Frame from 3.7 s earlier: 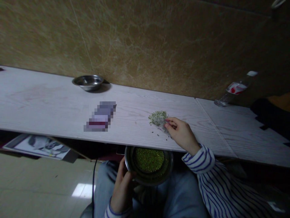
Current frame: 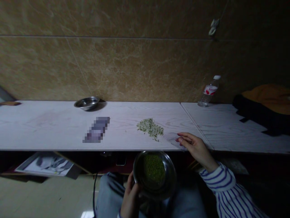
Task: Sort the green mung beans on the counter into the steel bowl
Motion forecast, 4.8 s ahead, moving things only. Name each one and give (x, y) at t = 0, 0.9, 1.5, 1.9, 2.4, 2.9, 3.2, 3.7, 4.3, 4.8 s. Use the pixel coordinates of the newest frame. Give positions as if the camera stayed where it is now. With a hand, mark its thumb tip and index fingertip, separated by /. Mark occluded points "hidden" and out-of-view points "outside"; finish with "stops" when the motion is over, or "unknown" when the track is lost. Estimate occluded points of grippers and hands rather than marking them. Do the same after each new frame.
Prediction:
steel bowl of green mung beans: (155, 174) (159, 168) (162, 167) (159, 165) stops
clear plastic protractor: (174, 139) (160, 137) (155, 131) (156, 127) (163, 122) (169, 124) (167, 126) (166, 128) (164, 130) (164, 131)
left hand: (140, 178)/(136, 169) (144, 169)/(141, 162) (147, 168)/(143, 158) (144, 165)/(142, 156) (144, 166)/(141, 155) stops
right hand: (178, 139)/(176, 135) (164, 134)/(160, 133) (159, 128)/(155, 127) (160, 126)/(157, 123) (167, 120)/(166, 118) (171, 122)/(172, 120) (169, 124)/(171, 122) (166, 127)/(169, 124) (164, 129)/(167, 126) (165, 129)/(167, 126)

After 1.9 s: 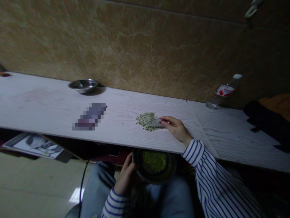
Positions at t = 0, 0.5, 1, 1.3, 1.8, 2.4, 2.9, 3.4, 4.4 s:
clear plastic protractor: (157, 123) (165, 119) (172, 122) (169, 124) (167, 126) (166, 128) (165, 129) (169, 131) (167, 133)
right hand: (162, 122)/(158, 119) (170, 118)/(169, 115) (174, 120)/(175, 118) (171, 122)/(174, 120) (168, 124)/(171, 122) (166, 126)/(170, 124) (167, 127)/(170, 124) (172, 129)/(172, 126) (171, 133)/(168, 129)

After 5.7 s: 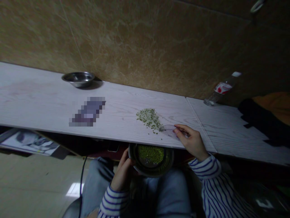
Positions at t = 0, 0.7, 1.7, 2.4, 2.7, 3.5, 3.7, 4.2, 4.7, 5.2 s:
steel bowl of green mung beans: (151, 157) (149, 157) (148, 157) (146, 158) (145, 157) (150, 159) (151, 159) (149, 160) (142, 160) (145, 168)
clear plastic protractor: (169, 131) (164, 130) (162, 127) (157, 126) (156, 126) (165, 132) (166, 134) (161, 132) (151, 137) (165, 134)
left hand: (135, 160)/(133, 146) (133, 160)/(132, 147) (132, 160)/(131, 147) (129, 160)/(129, 147) (128, 160)/(128, 146) (133, 162)/(132, 147) (135, 162)/(134, 147) (132, 162)/(132, 147) (124, 163)/(125, 148) (127, 173)/(128, 158)
right hand: (174, 130)/(173, 126) (169, 129)/(166, 125) (167, 127)/(165, 123) (162, 126)/(160, 122) (162, 126)/(159, 123) (168, 131)/(168, 128) (170, 133)/(170, 130) (163, 130)/(163, 127) (156, 136)/(154, 132) (171, 133)/(170, 129)

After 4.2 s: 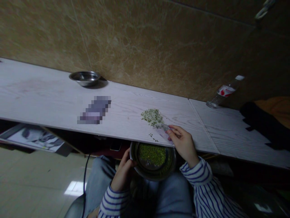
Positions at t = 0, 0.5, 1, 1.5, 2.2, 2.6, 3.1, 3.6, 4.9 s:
steel bowl of green mung beans: (153, 159) (146, 159) (148, 167) (153, 169) (155, 170) (156, 170) (157, 171) stops
clear plastic protractor: (164, 133) (155, 137) (169, 134) (179, 132) (181, 132) (180, 131) (179, 129) (170, 122) (164, 131)
left hand: (136, 160)/(135, 146) (129, 162)/(129, 147) (131, 171)/(131, 157) (135, 171)/(134, 157) (137, 170)/(137, 157) (138, 170)/(138, 157) (139, 171)/(139, 158) (139, 171)/(140, 158) (141, 172)/(141, 158)
right hand: (167, 130)/(166, 127) (160, 136)/(158, 132) (176, 133)/(174, 130) (185, 131)/(184, 128) (186, 131)/(185, 127) (187, 131)/(185, 127) (184, 127)/(182, 124) (176, 123)/(172, 121) (171, 133)/(168, 130)

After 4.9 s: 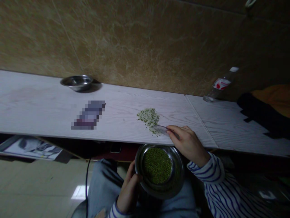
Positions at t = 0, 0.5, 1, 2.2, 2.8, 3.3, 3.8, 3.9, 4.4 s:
clear plastic protractor: (161, 130) (158, 130) (161, 134) (166, 139) (162, 138) (160, 137) (161, 139) (162, 137) (154, 129)
left hand: (141, 173)/(141, 158) (140, 173)/(140, 158) (140, 173)/(140, 158) (141, 173)/(140, 158) (141, 173)/(140, 159) (137, 173)/(136, 158) stops
right hand: (168, 132)/(165, 129) (166, 134)/(161, 131) (171, 136)/(166, 133) (175, 140)/(171, 138) (171, 140)/(167, 137) (168, 139)/(164, 135) (170, 140)/(166, 137) (170, 139)/(166, 136) (161, 128)/(157, 125)

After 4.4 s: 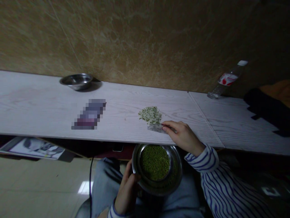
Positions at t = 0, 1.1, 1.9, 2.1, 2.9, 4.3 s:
clear plastic protractor: (157, 128) (163, 128) (171, 133) (171, 133) (167, 135) (167, 138)
right hand: (164, 127)/(159, 124) (171, 128)/(166, 126) (180, 134)/(176, 131) (180, 135)/(176, 131) (176, 136)/(172, 133) (176, 138)/(172, 135)

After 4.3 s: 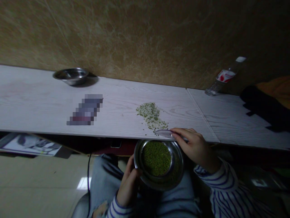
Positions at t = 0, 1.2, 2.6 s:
steel bowl of green mung beans: (159, 163) (158, 163) (148, 160)
clear plastic protractor: (165, 134) (163, 132) (155, 125)
left hand: (141, 167)/(140, 152) (140, 167)/(139, 152) (131, 166)/(129, 151)
right hand: (173, 134)/(169, 131) (172, 132)/(167, 129) (162, 125)/(158, 121)

